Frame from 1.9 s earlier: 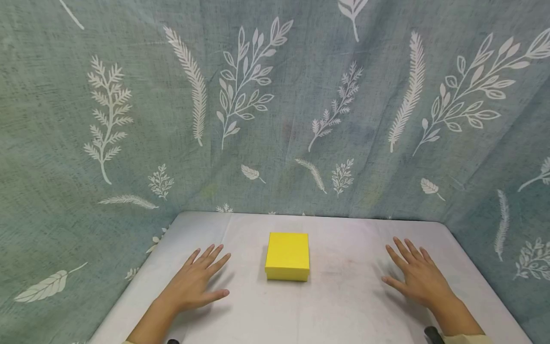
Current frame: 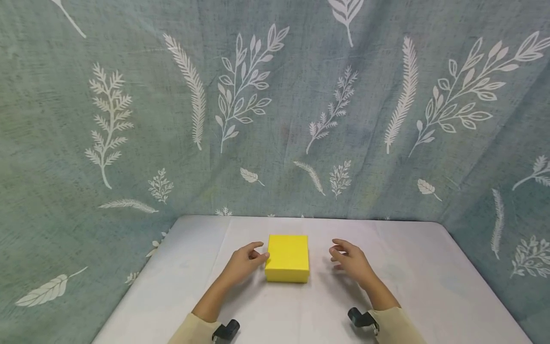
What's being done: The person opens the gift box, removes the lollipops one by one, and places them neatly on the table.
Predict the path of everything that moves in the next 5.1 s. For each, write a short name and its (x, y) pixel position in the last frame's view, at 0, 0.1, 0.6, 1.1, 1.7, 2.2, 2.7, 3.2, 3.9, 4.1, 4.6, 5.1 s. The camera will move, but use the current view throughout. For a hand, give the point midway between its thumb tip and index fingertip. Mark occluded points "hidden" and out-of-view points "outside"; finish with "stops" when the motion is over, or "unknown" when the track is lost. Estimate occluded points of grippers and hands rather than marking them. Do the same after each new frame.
yellow box lid: (288, 254) (288, 254) (288, 254) (288, 254) (288, 252) (287, 248) (287, 244) (288, 239) (290, 236) (291, 235) (292, 234) (291, 239)
left hand: (257, 248) (258, 247) (260, 250) (260, 254) (260, 254) (259, 249) (258, 245) (259, 241) (259, 232) stops
right hand: (319, 244) (316, 244) (302, 250) (295, 254) (295, 255) (295, 249) (296, 246) (297, 241) (299, 238) (301, 237) (302, 236) (305, 235)

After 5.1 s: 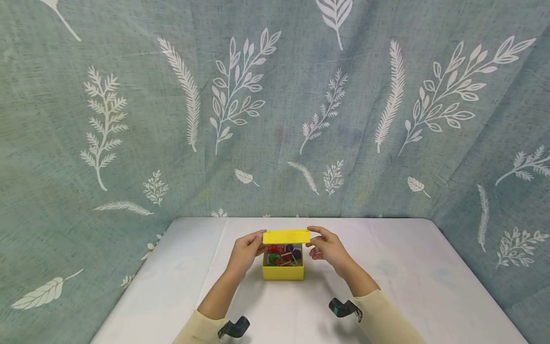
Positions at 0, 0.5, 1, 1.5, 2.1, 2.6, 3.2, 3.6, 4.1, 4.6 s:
yellow box lid: (286, 237) (291, 242) (303, 252) (317, 264) (340, 277) (357, 292) (367, 300) (375, 296) (384, 292) (388, 293)
left hand: (255, 232) (261, 239) (272, 248) (286, 259) (308, 270) (322, 285) (333, 294) (341, 291) (353, 289) (358, 292)
right hand: (300, 233) (302, 237) (312, 245) (327, 253) (349, 265) (364, 277) (375, 285) (380, 282) (389, 278) (394, 279)

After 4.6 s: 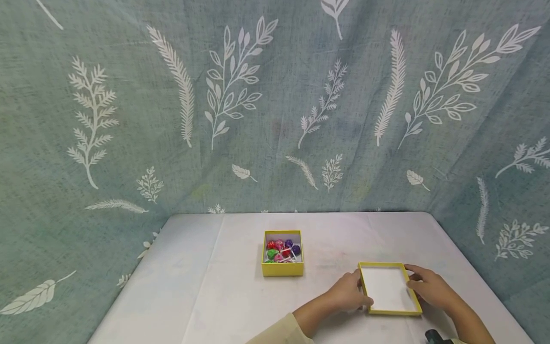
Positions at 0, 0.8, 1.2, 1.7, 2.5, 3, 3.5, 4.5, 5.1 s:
left hand: (358, 287) (355, 283) (341, 280) (311, 267) (270, 241) (269, 248) (271, 251) (271, 254) (272, 247)
right hand: (393, 274) (393, 272) (371, 256) (331, 246) (303, 240) (289, 244) (292, 247) stops

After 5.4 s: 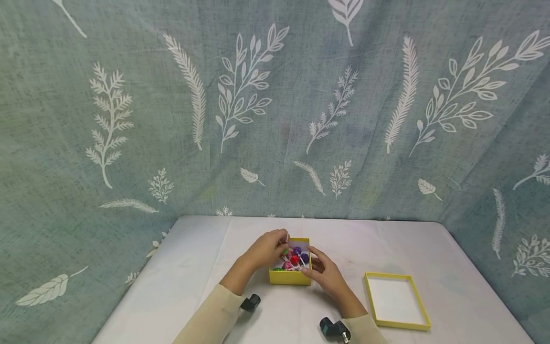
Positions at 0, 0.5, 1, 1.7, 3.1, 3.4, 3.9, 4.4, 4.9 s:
green lollipop: (285, 251) (288, 247) (289, 258) (290, 252) (250, 250) (250, 254) (248, 254) (252, 252) (253, 252)
left hand: (278, 245) (274, 244) (278, 254) (283, 250) (246, 248) stops

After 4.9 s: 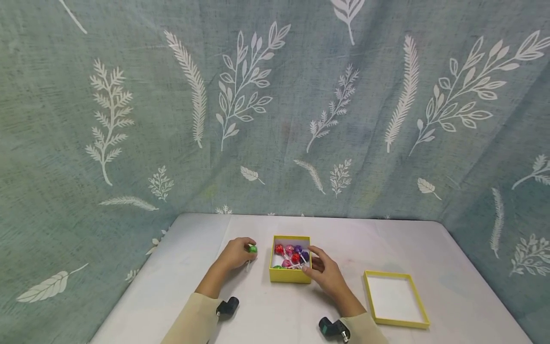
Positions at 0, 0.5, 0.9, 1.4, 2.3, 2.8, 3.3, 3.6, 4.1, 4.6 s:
red lollipop: (296, 258) (296, 258) (296, 258) (296, 258) hidden hidden (298, 246) (296, 244) (290, 238) (279, 236)
left hand: (246, 249) (255, 238) (269, 237) (282, 243) (291, 252) (293, 253) (289, 243) (289, 241) (285, 237) (272, 234)

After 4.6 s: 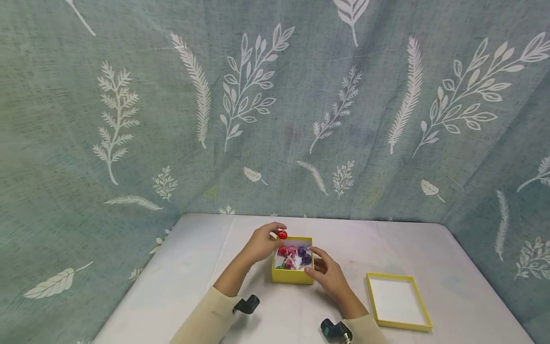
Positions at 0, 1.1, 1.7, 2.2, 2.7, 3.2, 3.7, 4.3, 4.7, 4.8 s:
red lollipop: (282, 236) (246, 244) (243, 249) stops
left hand: (275, 235) (239, 243) (235, 247) (234, 248) (234, 248) (234, 243) (252, 236) (274, 241) (278, 253) (279, 254)

